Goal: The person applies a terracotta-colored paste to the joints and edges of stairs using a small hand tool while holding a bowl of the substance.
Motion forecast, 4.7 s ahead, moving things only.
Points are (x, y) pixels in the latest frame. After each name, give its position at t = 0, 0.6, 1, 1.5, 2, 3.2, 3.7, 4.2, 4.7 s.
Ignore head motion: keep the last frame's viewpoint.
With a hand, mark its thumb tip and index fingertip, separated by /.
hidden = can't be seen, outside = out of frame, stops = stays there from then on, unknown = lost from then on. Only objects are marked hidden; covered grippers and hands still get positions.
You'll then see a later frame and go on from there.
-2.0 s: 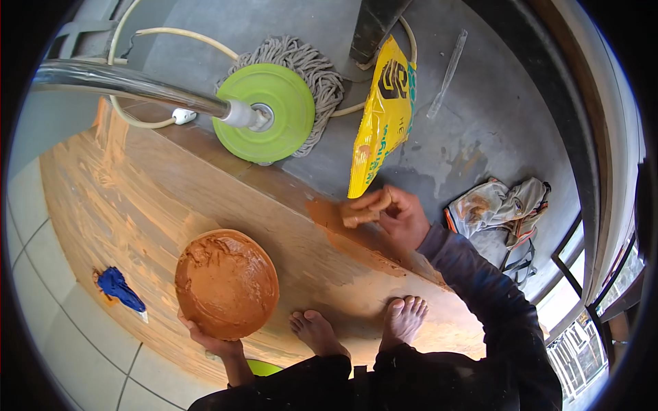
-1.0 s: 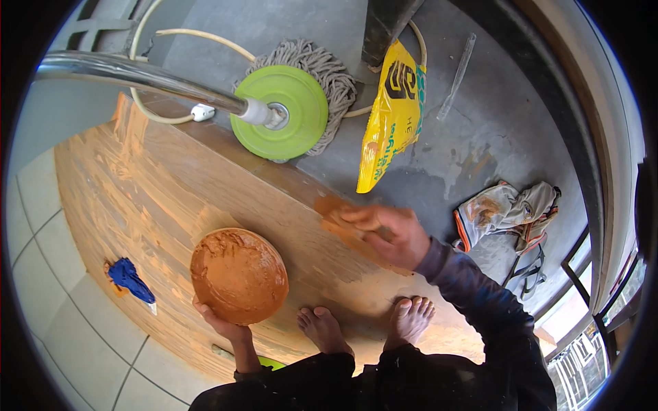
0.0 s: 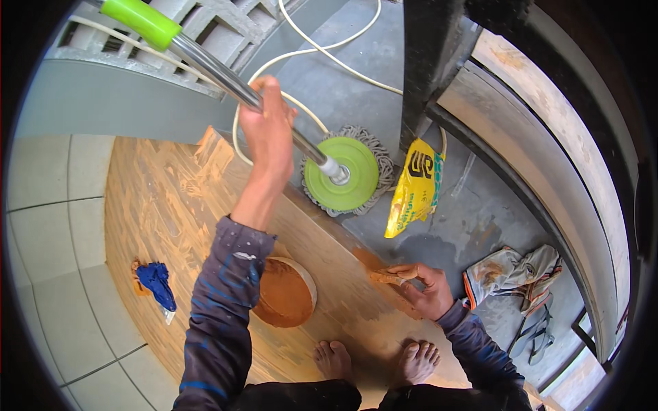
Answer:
bowl of terracotta paste: (286, 293) (286, 293) (286, 293) (286, 293) (286, 293) (278, 292) (286, 291) (270, 296) (231, 284)
small paste-covered putty knife: (389, 276) (361, 254) (362, 254) (425, 324) (432, 303) (345, 229) (344, 237) (386, 244) (385, 245)
green spin mop with metal handle: (334, 171) (337, 123) (343, 130) stops
left hand: (276, 75)/(280, 83) (276, 18)/(284, 31) (286, 18)/(286, 28) (280, 47)/(250, 40) (216, 197)/(201, 171) (241, 292)/(243, 281) (260, 303)/(264, 289) (238, 312)/(242, 293) (212, 318)/(209, 301)
right hand: (403, 284)/(398, 274) (382, 260)/(370, 251) (381, 287)/(365, 273) (438, 341)/(426, 330) (443, 303)/(432, 297) (353, 244)/(349, 222) (359, 242)/(352, 225) (393, 252)/(392, 242) (393, 251)/(390, 241)

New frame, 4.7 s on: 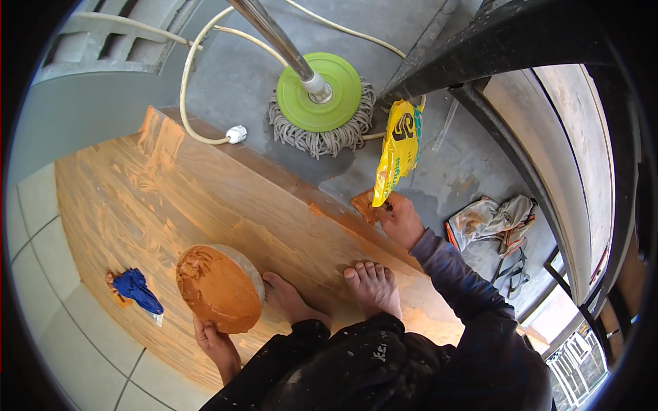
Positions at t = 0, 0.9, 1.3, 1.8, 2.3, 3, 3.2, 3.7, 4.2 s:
bowl of terracotta paste: (220, 288) (230, 272) stops
small paste-covered putty knife: (366, 206) (352, 216) (338, 230) (334, 227) (375, 245) (397, 243) (361, 226) (306, 176) (309, 183)
left hand: (207, 321)/(197, 302) (210, 306)/(203, 288) (211, 307)/(205, 289) (212, 309)/(205, 289) (212, 305)/(207, 286) (212, 308)/(204, 289) (213, 308)/(206, 289) stops
right hand: (377, 211)/(371, 200) (359, 219)/(353, 207) (350, 250)/(342, 231) (355, 246)/(344, 227) (390, 261)/(378, 241) (397, 238)/(397, 237) (361, 228)/(364, 227) (317, 188)/(315, 175) (326, 191)/(317, 179)

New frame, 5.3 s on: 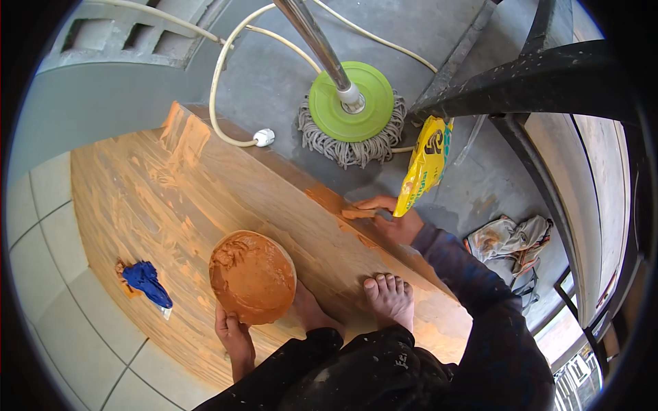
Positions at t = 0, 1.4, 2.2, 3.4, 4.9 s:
bowl of terracotta paste: (253, 277) (256, 264) (255, 276) (246, 256) (234, 239)
small paste-covered putty knife: (362, 213) (329, 207) (296, 183) (320, 192) (285, 172)
cream power cable with white plug: (213, 113) (213, 113) (213, 113) (213, 113) (219, 74)
left hand: (231, 309)/(226, 289) (231, 304)/(226, 284) (235, 319)/(226, 299) (222, 284)/(215, 265) (237, 91)/(219, 83)
right hand: (368, 214)/(357, 203) (352, 246)/(333, 230) (324, 196)/(308, 177) (340, 194)/(325, 184) (303, 174)/(291, 161)

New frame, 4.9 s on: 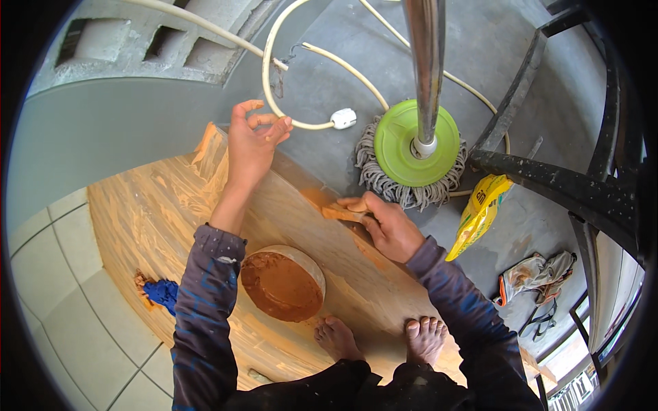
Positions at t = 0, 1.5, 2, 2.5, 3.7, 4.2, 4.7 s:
small paste-covered putty knife: (342, 214) (363, 240) (366, 247) (351, 239) (265, 155) (275, 166) (308, 195)
left hand: (289, 118)/(264, 104) (289, 121)/(262, 104) (290, 122)/(263, 104) (291, 120)/(265, 103) (276, 70)/(251, 50) (249, 120)/(235, 100) (238, 180)/(231, 168)
right hand: (361, 217)/(349, 203) (380, 249)/(359, 230) (385, 261)/(369, 234) (367, 271)/(355, 256) (293, 175)/(273, 152) (307, 184)/(282, 166) (322, 212)/(309, 194)

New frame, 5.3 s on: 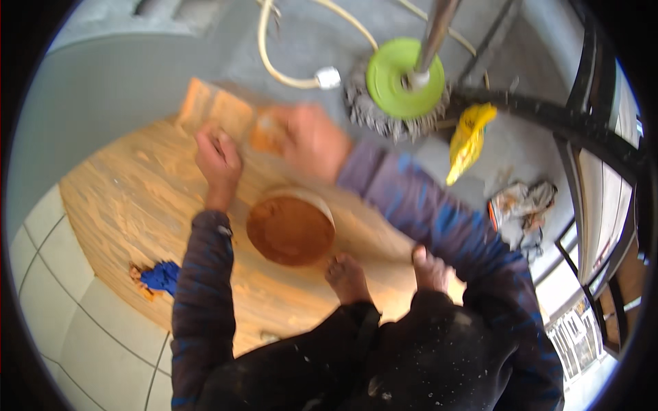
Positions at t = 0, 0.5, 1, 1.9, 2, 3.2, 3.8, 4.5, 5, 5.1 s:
small paste-covered putty knife: (266, 134) (239, 112) (269, 116) (259, 100) (272, 102) (268, 99) (263, 86) (243, 99) (216, 105) (217, 109)
right hand: (279, 138)/(270, 126) (262, 133)/(246, 109) (299, 132)/(274, 113) (282, 108)/(267, 89) (289, 107)/(277, 88) (287, 100)/(272, 94) (277, 93)/(269, 87) (266, 103)/(249, 90) (223, 129)/(220, 116) (227, 129)/(220, 115)

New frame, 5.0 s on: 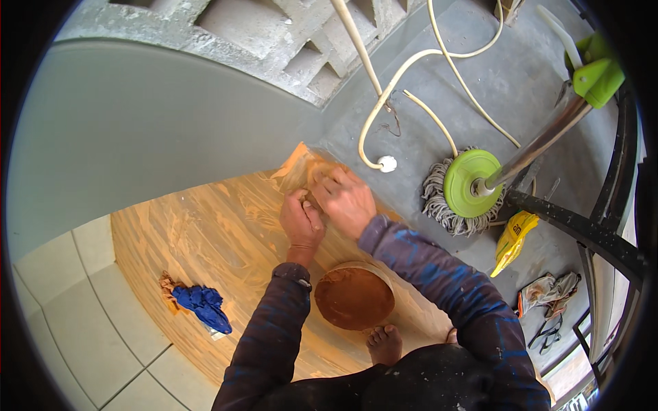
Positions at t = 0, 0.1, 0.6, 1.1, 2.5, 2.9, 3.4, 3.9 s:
small paste-covered putty knife: (320, 175) (320, 179) (310, 162) (312, 149) (308, 146) (369, 223) (370, 214) (394, 220)
left hand: (308, 202)/(305, 190) (304, 202)/(301, 190) (299, 201)/(295, 190) (299, 201)/(296, 192) (300, 198)/(297, 185) (300, 199)/(295, 186) (298, 195)/(294, 182) (302, 191)/(297, 175)
right hand: (321, 197)/(321, 185) (325, 199)/(322, 185) (318, 183)/(308, 164) (315, 175)/(310, 161) (329, 164)/(315, 149) (382, 242)/(368, 228) (388, 236)/(374, 222) (419, 225)/(406, 214)

